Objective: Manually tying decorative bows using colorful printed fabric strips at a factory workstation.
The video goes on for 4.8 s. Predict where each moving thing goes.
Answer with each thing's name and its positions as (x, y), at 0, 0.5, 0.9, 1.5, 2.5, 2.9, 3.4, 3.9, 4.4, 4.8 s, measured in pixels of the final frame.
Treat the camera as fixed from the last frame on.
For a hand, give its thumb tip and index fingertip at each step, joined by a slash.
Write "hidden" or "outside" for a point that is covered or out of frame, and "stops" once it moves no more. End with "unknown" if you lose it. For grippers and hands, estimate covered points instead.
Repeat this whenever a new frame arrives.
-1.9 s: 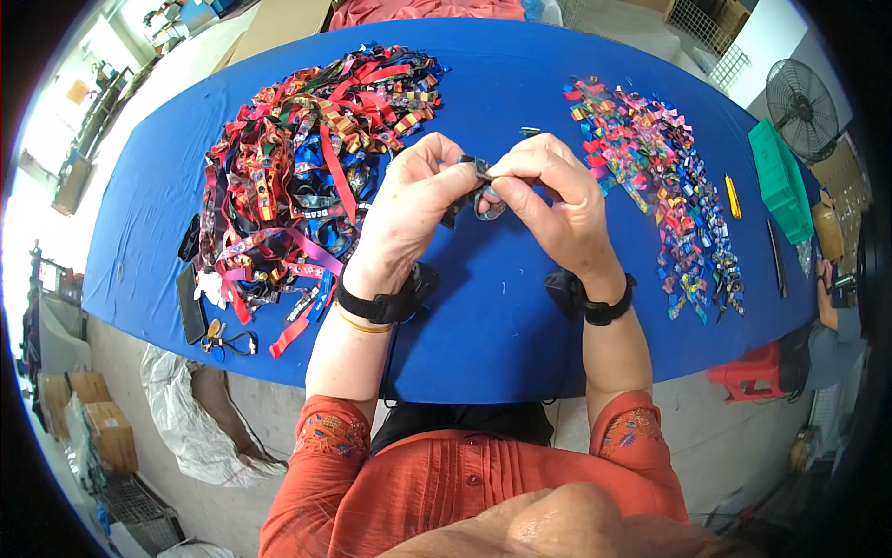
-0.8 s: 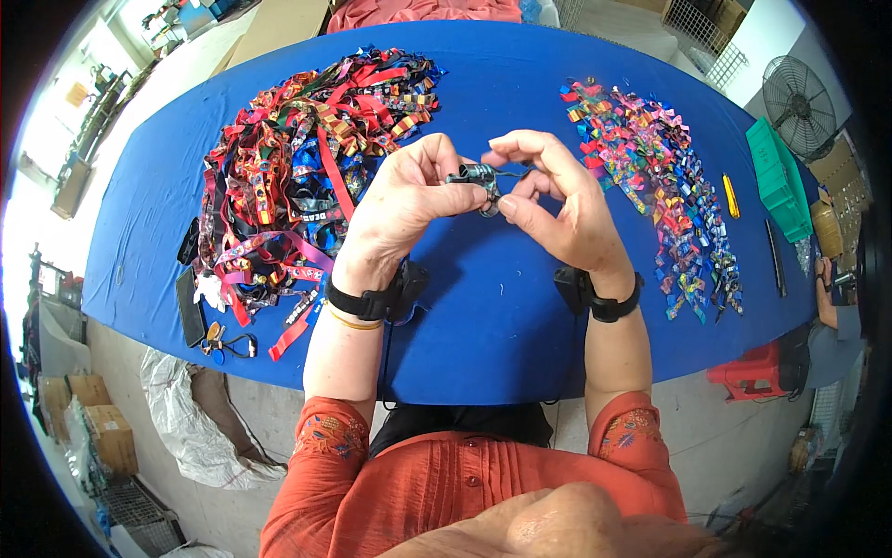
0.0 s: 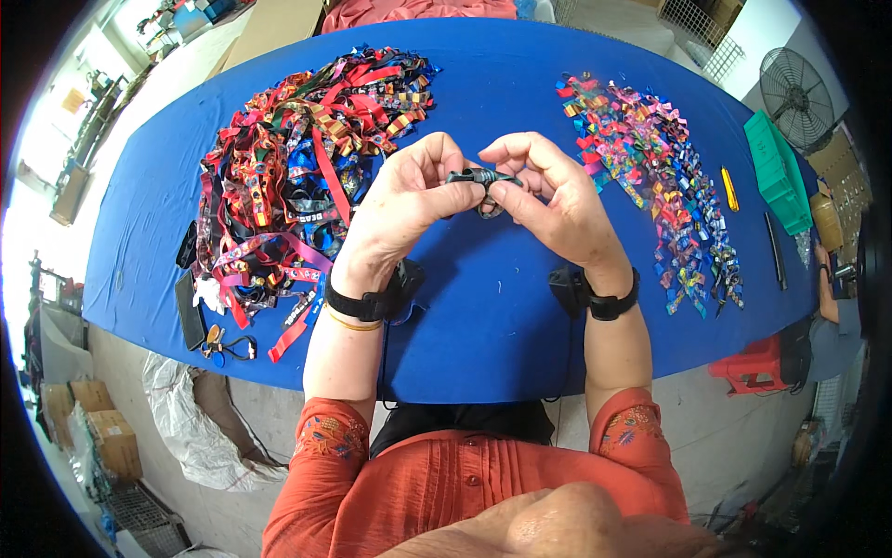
dark teal patterned ribbon: (484, 181) (486, 182) (483, 180) (488, 179) (493, 179) (493, 178) (491, 176) (507, 193) (506, 196) (506, 186)
left hand: (481, 191)/(456, 180) (487, 194)/(459, 183) (479, 190)/(450, 182) (478, 191)/(453, 180) (477, 192)/(451, 183) (464, 190)/(447, 181) (465, 190)/(455, 189) (487, 221)/(477, 216) (478, 204)/(474, 216) (487, 208)/(481, 204)
right hand: (495, 189)/(490, 158) (499, 189)/(493, 151) (496, 201)/(486, 148) (498, 201)/(488, 147) (485, 205)/(493, 192) (487, 200)/(490, 178) (509, 167)/(500, 185) (516, 168)/(508, 190) (518, 181)/(506, 178) (523, 172)/(522, 167)

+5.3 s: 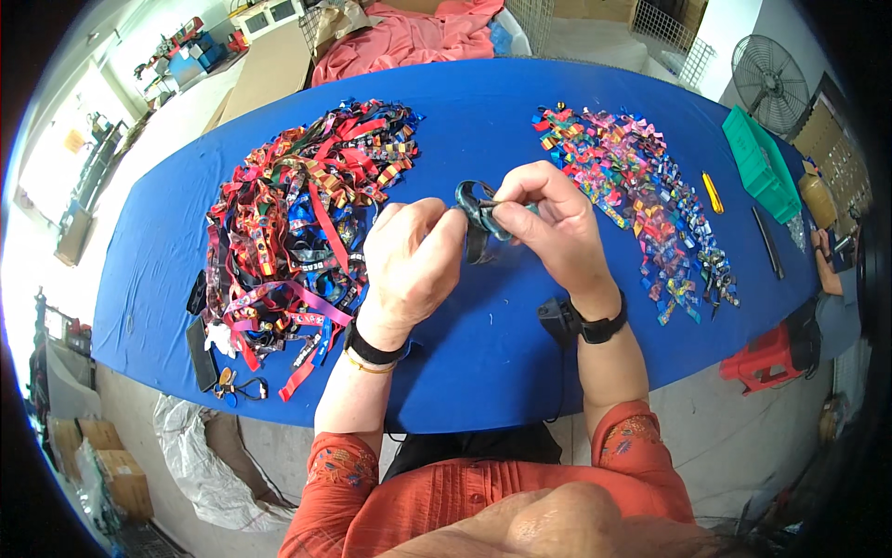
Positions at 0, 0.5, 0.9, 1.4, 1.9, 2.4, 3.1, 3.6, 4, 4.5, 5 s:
dark teal patterned ribbon: (478, 213) (473, 212) (487, 211) (481, 209) (482, 211) (475, 209) (465, 208) (462, 209) (462, 205) (456, 206) (463, 213)
left hand: (449, 229)/(462, 218) (458, 211)/(447, 187) (469, 223)/(461, 213) (458, 213)/(449, 208) (460, 211)/(447, 206) (454, 203)/(450, 196) (437, 194)/(438, 199) (429, 190)/(431, 198) (442, 199)/(443, 202) (430, 197)/(432, 201) (437, 202)/(438, 207)
right hand: (501, 213)/(504, 199) (494, 204)/(497, 196) (506, 184)/(504, 186) (507, 181)/(503, 184) (496, 192)/(491, 189) (494, 192)/(492, 190) (492, 193)/(491, 197) (487, 193)/(485, 196) (487, 193)/(485, 193) (480, 199)/(477, 200) (492, 195)/(492, 194)

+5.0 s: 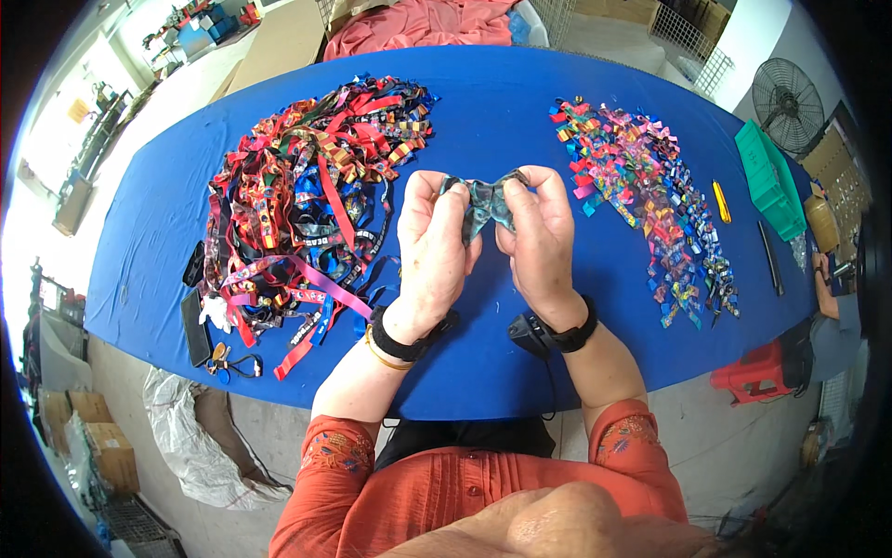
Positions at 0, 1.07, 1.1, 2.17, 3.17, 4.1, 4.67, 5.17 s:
dark teal patterned ribbon: (481, 197) (485, 194) (485, 194) (493, 173) (482, 185) (481, 185) (486, 186) (494, 190)
left hand: (455, 183)/(455, 189) (465, 182)/(474, 180) (466, 182)/(474, 180) (447, 171)/(466, 172) (465, 174)/(478, 177) (474, 184)/(477, 171) (484, 189)/(472, 174) (472, 184)/(480, 154)
right hand: (512, 181)/(512, 180) (513, 179)/(510, 177) (513, 179)/(510, 176) (500, 181)/(495, 179) (504, 183)/(497, 174) (511, 182)/(505, 157) (503, 176)/(492, 165) (516, 173)/(502, 161)

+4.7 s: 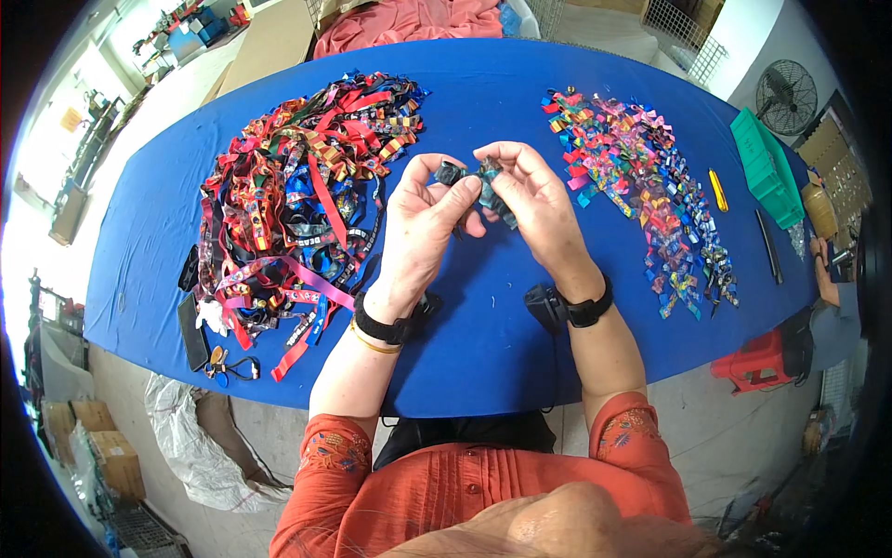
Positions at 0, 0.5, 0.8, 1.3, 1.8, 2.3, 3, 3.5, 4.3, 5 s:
left hand: (474, 183)/(462, 168) (463, 178)/(470, 148) (465, 180)/(474, 155) (462, 177)/(463, 167) (456, 176)/(458, 172) (456, 181)/(463, 167) (461, 175)/(464, 174) (451, 173)/(467, 184) (449, 172)/(465, 186) (459, 175)/(466, 180)
right hand: (494, 169)/(483, 158) (507, 165)/(493, 154) (509, 168)/(493, 153) (509, 165)/(496, 154) (516, 168)/(490, 157) (512, 173)/(492, 155) (505, 168)/(485, 173) (518, 165)/(483, 166) (516, 170)/(486, 168) (500, 176)/(487, 162)

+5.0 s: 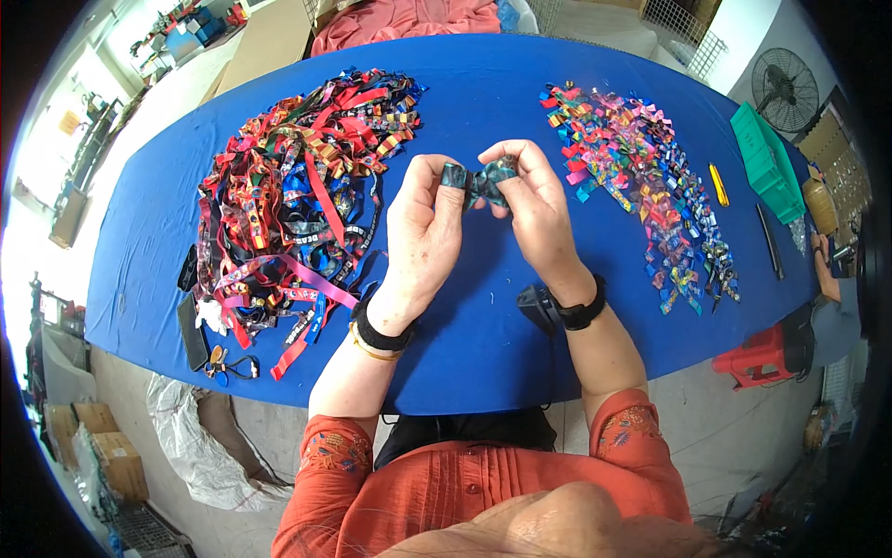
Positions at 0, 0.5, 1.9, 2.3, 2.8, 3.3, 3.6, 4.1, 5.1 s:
dark teal patterned ribbon: (478, 183) (473, 190) (482, 206) (495, 214) (480, 201) (478, 199) (488, 216) (490, 220) (479, 197)
left hand: (457, 170)/(464, 175) (451, 184)/(459, 184) (461, 196)/(459, 188) (489, 227)/(493, 219) (449, 178)/(449, 178) (448, 177)/(458, 174) (469, 207)/(478, 192) (479, 217)/(485, 203) (447, 190)/(477, 184)
right hand: (498, 171)/(486, 157) (492, 175)/(480, 180) (504, 186)/(487, 172) (500, 183)/(482, 175) (509, 172)/(482, 176) (506, 173)/(480, 177) (502, 186)/(484, 176) (499, 185)/(482, 171) (508, 168)/(497, 172)

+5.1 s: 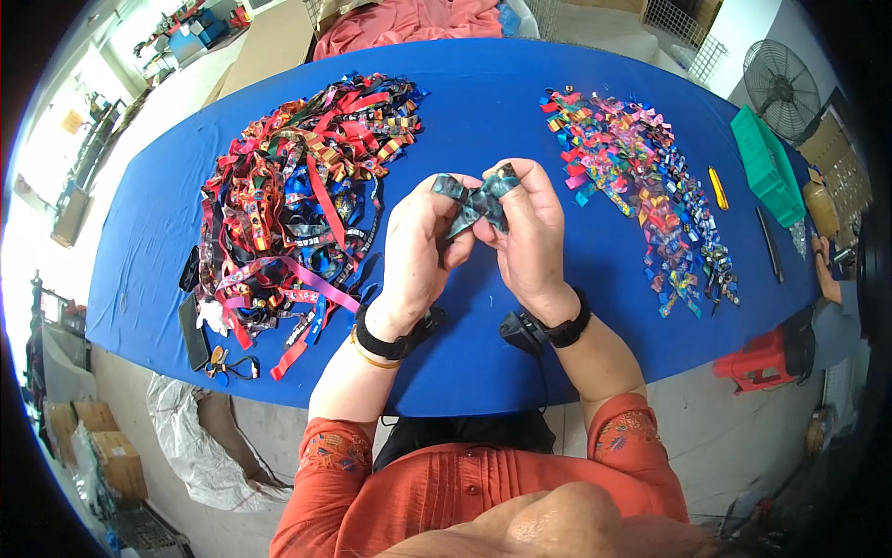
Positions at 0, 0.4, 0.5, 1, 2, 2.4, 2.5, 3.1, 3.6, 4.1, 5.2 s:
dark teal patterned ribbon: (477, 201) (485, 187) (483, 185) (460, 170) (456, 175) (458, 180) (458, 180) (488, 163) (447, 171) (431, 201) (479, 241)
left hand: (444, 194)/(475, 188) (472, 197)/(486, 187) (472, 191)/(481, 186) (449, 176)/(459, 176) (433, 167)/(446, 166) (439, 171)/(451, 174) (437, 171)/(449, 174) (469, 192)/(471, 188) (432, 172)/(441, 166) (418, 191)/(423, 189) (474, 238)/(474, 229)
right hand: (505, 173)/(494, 176) (514, 168)/(500, 172) (509, 169)/(498, 172) (476, 181)/(473, 176) (465, 184)/(460, 181) (462, 189)/(463, 189) (462, 190)/(463, 190) (490, 169)/(488, 172) (475, 189)/(465, 176) (463, 236)/(458, 220) (501, 230)/(494, 229)

